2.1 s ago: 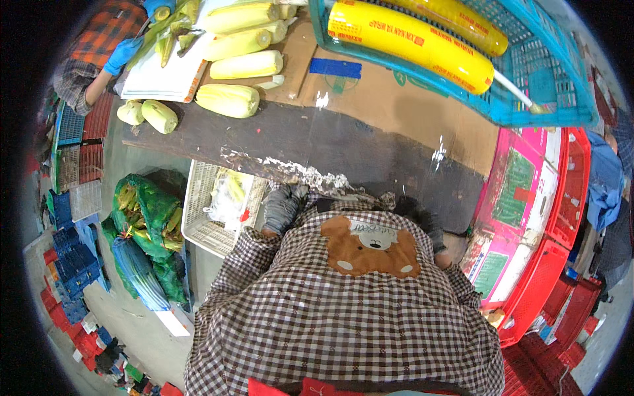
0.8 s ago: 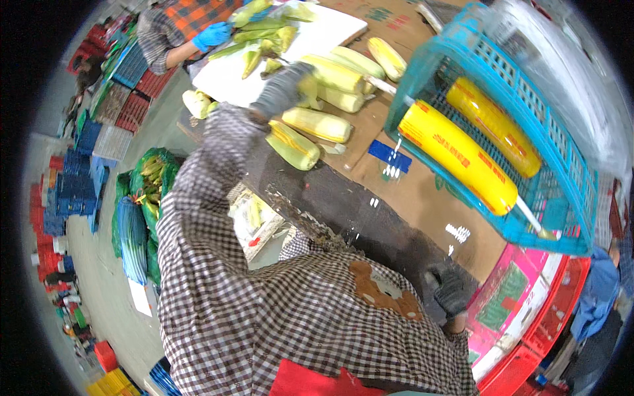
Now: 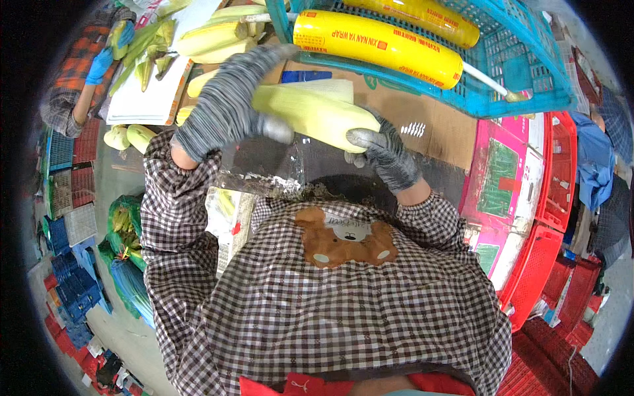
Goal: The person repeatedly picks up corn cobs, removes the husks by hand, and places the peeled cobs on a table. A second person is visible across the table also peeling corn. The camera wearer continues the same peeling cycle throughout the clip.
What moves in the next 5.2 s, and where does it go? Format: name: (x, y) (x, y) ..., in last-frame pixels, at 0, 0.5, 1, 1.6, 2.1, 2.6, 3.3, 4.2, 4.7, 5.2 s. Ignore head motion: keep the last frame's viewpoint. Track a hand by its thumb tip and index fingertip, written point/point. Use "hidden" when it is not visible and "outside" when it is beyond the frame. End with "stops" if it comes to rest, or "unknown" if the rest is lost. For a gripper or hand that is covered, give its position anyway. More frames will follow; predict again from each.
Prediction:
pale green corn cob: (315, 117) (316, 168) (354, 129) (357, 172) (350, 158) (361, 153) (349, 135) (363, 135) (352, 151) (334, 165)
strip of corn husk: hidden (292, 151) (129, 200) hidden hidden hidden hidden hidden hidden hidden
clear plastic wrap sheet: (381, 109) (381, 109) (381, 109) (357, 139) (354, 133) (359, 127) (357, 116) (371, 124) (363, 121) (371, 136)
left hand: (293, 131)/(293, 46) (318, 142)/(315, 130) (120, 208)/(116, 212) (290, 188)/(279, 175) (284, 185)/(282, 176) (288, 183)/(288, 179) (288, 184)/(286, 178) (298, 114)/(311, 101) (354, 162)/(367, 130) (335, 178)/(350, 149)
right hand: (354, 129)/(342, 112) (356, 165)/(339, 157) (395, 141)/(366, 148) (382, 196)/(381, 155) (372, 182)/(371, 150) (386, 176)/(385, 140) (372, 159)/(377, 121) (412, 158)/(407, 150) (382, 161)/(396, 138) (400, 175)/(400, 180)

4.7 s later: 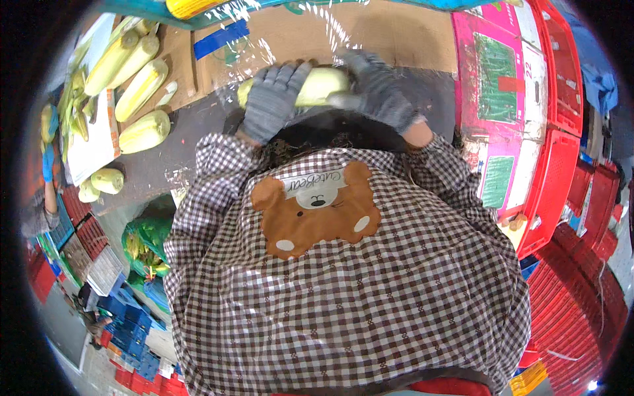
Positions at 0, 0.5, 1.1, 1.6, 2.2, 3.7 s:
pale green corn cob: (295, 89) (281, 113) (302, 115) (287, 110) (280, 108) (289, 104)
corn cob with exposed yellow kernels: (142, 90) (142, 90) (142, 90) (140, 92) (161, 89) (161, 83)
clear plastic wrap sheet: (289, 54) (294, 69) (290, 67) (243, 93) stops
left hand: (307, 99)/(305, 60) (290, 125)/(291, 89) (329, 124)/(317, 93) (324, 112)/(312, 86) (313, 106)/(301, 78) (319, 105)/(306, 88)
right hand: (334, 87)/(343, 57) (365, 95)/(368, 100) (347, 56)/(349, 44) (168, 87)/(142, 73) (167, 61)/(173, 71) (190, 79)/(169, 56)

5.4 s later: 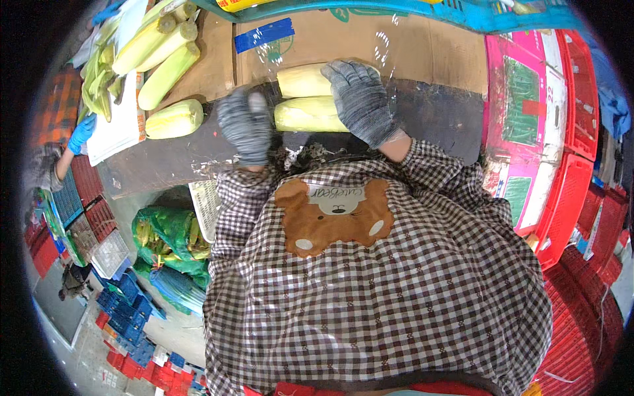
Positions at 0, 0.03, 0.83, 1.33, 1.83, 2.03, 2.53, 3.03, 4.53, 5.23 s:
clear plastic wrap sheet: (325, 59) (324, 60) (324, 57) (323, 57) (323, 55) (323, 55) (320, 55) (327, 49) (328, 44) (333, 41)
left hand: (268, 99)/(254, 88) (255, 99)/(246, 91) (247, 97)/(234, 96) (245, 94)/(234, 92) (257, 81)/(244, 75) (252, 86)/(250, 84) (244, 111)/(245, 108) (342, 96)/(341, 72) (315, 81)/(309, 66) (314, 80)/(314, 61)
right hand: (335, 90)/(326, 70) (335, 90)/(326, 70) (336, 86)/(325, 70) (335, 86)/(325, 68) (334, 90)/(325, 69) (335, 88)/(325, 70) (336, 89)/(324, 70) (324, 97)/(323, 71) (327, 87)/(323, 67) (388, 100)/(398, 95)

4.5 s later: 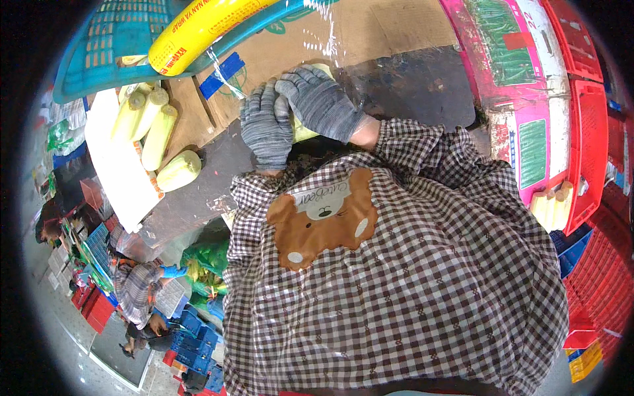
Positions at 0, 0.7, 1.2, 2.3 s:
pale green corn cob: (295, 129) (304, 119) (305, 119) (294, 102)
left hand: (280, 99)/(272, 87) (280, 98)/(274, 81) (283, 97)/(277, 82) (272, 83)/(268, 54)
right hand: (293, 100)/(282, 83) (361, 88)/(369, 79) (347, 98)/(350, 92) (294, 78)/(302, 74)

